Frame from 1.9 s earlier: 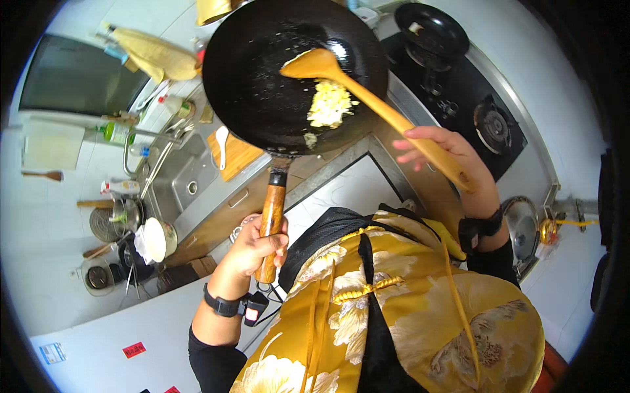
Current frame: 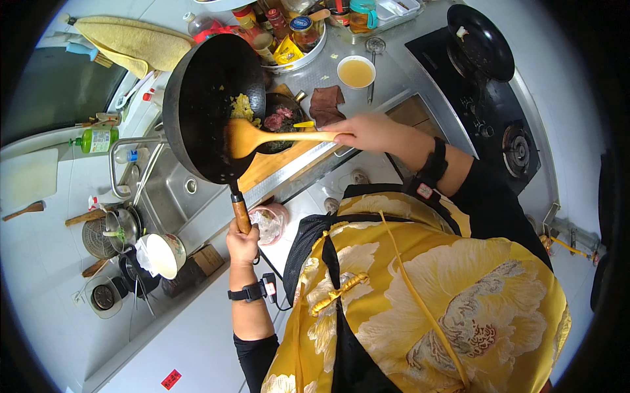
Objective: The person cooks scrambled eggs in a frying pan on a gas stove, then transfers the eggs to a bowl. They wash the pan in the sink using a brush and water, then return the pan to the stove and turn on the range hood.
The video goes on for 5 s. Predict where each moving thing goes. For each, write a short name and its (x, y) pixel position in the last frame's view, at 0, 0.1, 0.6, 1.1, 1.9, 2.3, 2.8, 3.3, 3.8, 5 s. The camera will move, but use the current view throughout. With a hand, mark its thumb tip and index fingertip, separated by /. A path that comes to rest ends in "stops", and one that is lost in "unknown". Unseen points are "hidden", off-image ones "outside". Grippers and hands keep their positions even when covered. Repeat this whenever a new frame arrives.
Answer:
wooden spatula: (281, 136) (284, 126) (297, 122) (301, 123) (306, 120) (286, 109) (281, 110) (290, 124) (310, 123) (287, 115)
left hand: (255, 227)/(247, 220) (255, 226)/(248, 219) (258, 226)/(251, 220) (257, 219)/(250, 215) (257, 220)/(251, 219) (263, 228)/(255, 224) stops
right hand: (339, 139)/(324, 130) (338, 131)/(323, 121) (338, 132)/(327, 123) (338, 131)/(326, 126) (344, 125)/(338, 122) (328, 127)/(309, 111) (322, 133)/(305, 117) (329, 136)/(310, 125) (342, 130)/(324, 122) (332, 120)/(315, 115)

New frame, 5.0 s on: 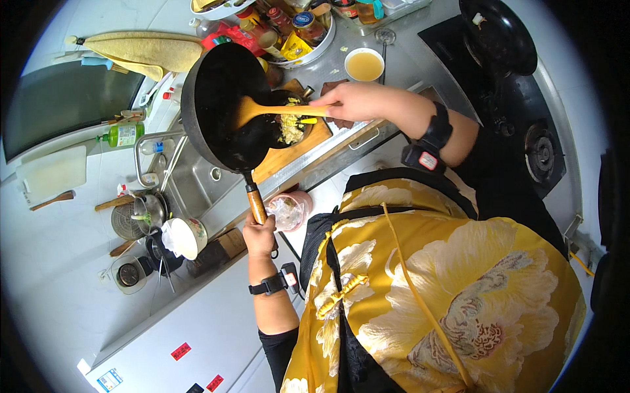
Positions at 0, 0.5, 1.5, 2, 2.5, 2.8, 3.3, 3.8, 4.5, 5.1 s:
black wok with wooden handle: (226, 108) (228, 110) (217, 113) (226, 103) (228, 96) (231, 104) (204, 163) (217, 174) (217, 170) (206, 170)
wooden spatula: (285, 110) (302, 102) (312, 132) (308, 138) (307, 138) (328, 127) (259, 160) (219, 172) (217, 174) (221, 181)
left hand: (271, 215)/(265, 215) (272, 219)/(265, 217) (255, 227)/(254, 222) (256, 218)/(253, 214) (256, 217)/(252, 212) (256, 219)/(253, 214) (236, 236)/(238, 232) (224, 209)/(225, 212) (233, 207)/(238, 209) (225, 192)/(235, 192)
right hand: (331, 113)/(315, 108) (341, 101)/(330, 96) (349, 137)/(341, 126) (351, 155)/(343, 139) (344, 158)/(344, 150) (373, 154)/(366, 136) (299, 199)/(284, 184) (229, 189)/(238, 193) (222, 182)/(228, 186) (224, 189)/(229, 197)

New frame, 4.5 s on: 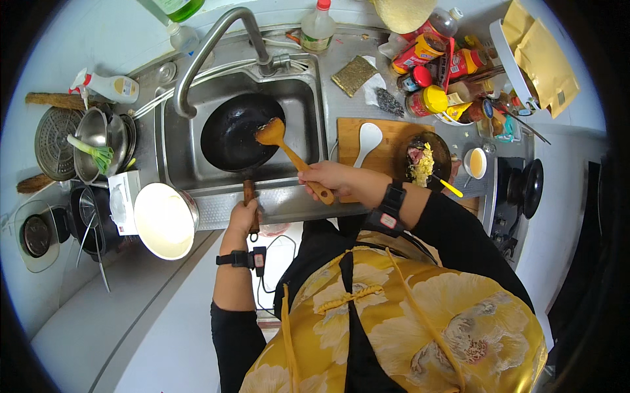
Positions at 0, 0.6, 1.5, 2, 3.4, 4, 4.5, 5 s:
wooden spatula: (292, 157) (267, 160) (246, 160) (240, 164) (237, 161) (230, 173) (224, 176) (222, 153)
left hand: (256, 200)/(256, 203) (269, 180)/(280, 186) (249, 180)/(257, 180) (246, 188)/(253, 187) (239, 189)/(245, 189) (230, 208)/(238, 210) (218, 227)/(226, 224) (213, 201)/(218, 208)
right hand: (298, 174)/(302, 184) (269, 174)/(273, 189) (289, 71)/(298, 78) (292, 70)/(302, 77) outside outside outside unknown

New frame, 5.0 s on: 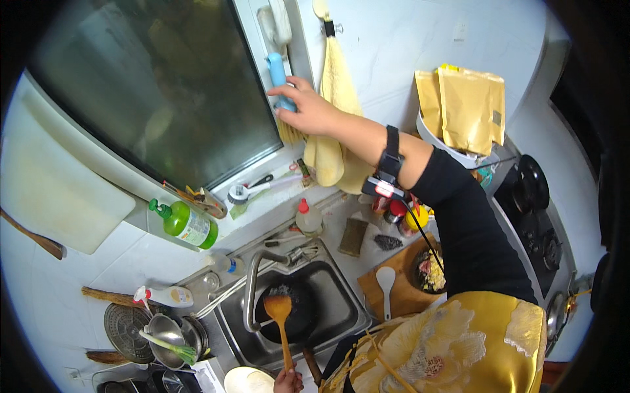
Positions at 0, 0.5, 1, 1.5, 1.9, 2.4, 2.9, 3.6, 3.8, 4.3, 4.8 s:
wooden spatula: (283, 336) (286, 336) (289, 338) (296, 337) (297, 348) (296, 343) (290, 339) (297, 344) (299, 344) (294, 347) (298, 343)
blue-handled dish brush: (283, 99) (274, 100) (288, 206) (318, 279) (291, 316) (294, 299) (298, 313) (299, 296) (301, 307) (304, 306) (300, 297)
left hand: (290, 369)/(295, 372) (295, 367)/(298, 364) (295, 367)/(300, 363) (305, 364)/(310, 361) (308, 372)/(314, 368) (313, 372)/(317, 370) (308, 369)/(313, 367) (310, 378)/(296, 374) (312, 378)/(300, 376) stops
right hand: (278, 114)/(271, 93) (273, 107)/(259, 101) (282, 205)/(269, 163) (306, 283)/(309, 275) (296, 313)/(293, 307) (298, 304)/(296, 295) (310, 317)/(305, 311) (309, 300)/(305, 294) (307, 310)/(303, 303) (310, 306)/(307, 300) (307, 300)/(303, 293)

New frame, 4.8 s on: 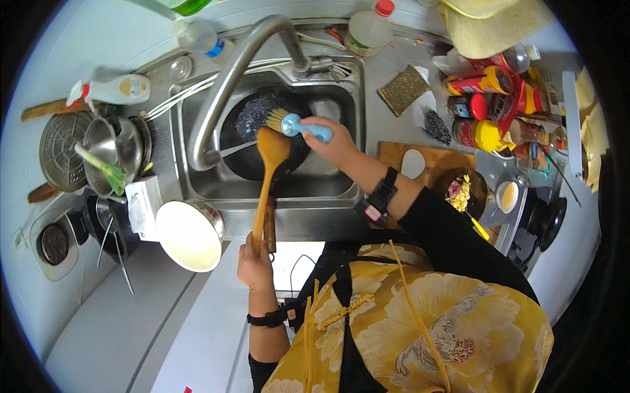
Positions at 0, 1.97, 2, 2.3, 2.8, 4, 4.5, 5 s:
wooden spatula: (265, 191) (111, 197) stops
blue-handled dish brush: (294, 125) (267, 147) (264, 153) (268, 140) (272, 117) (290, 158) (299, 157) (283, 167)
left hand: (264, 243)/(251, 233) (200, 252)/(193, 247) (230, 252)/(225, 247) (288, 232)/(269, 220) (294, 230)/(283, 226) (282, 234)/(267, 225) (280, 240)/(267, 231) (279, 239)/(266, 230)
right hand: (304, 134)/(303, 122) (279, 151)/(277, 142) (275, 159)/(270, 150) (271, 149)/(270, 139) (276, 125)/(275, 114) (280, 144)/(294, 143) (294, 148)/(301, 147) (284, 153)/(287, 158)

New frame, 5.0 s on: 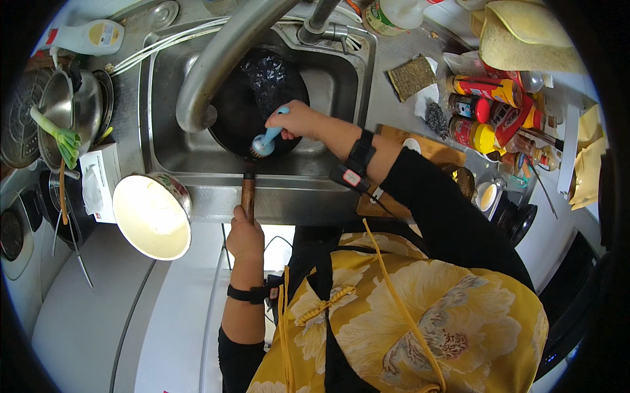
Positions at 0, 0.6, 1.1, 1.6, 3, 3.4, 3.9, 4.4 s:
blue-handled dish brush: (267, 140) (287, 130) (279, 140) (302, 117) (290, 133) (283, 118) (261, 126) (280, 135)
right hand: (271, 123)/(272, 129) (282, 119)/(290, 116) (282, 117)/(293, 124) (298, 109)/(306, 108) (289, 134)/(291, 128) (282, 134)/(282, 124) (272, 138)/(266, 125) (285, 136)/(284, 128)

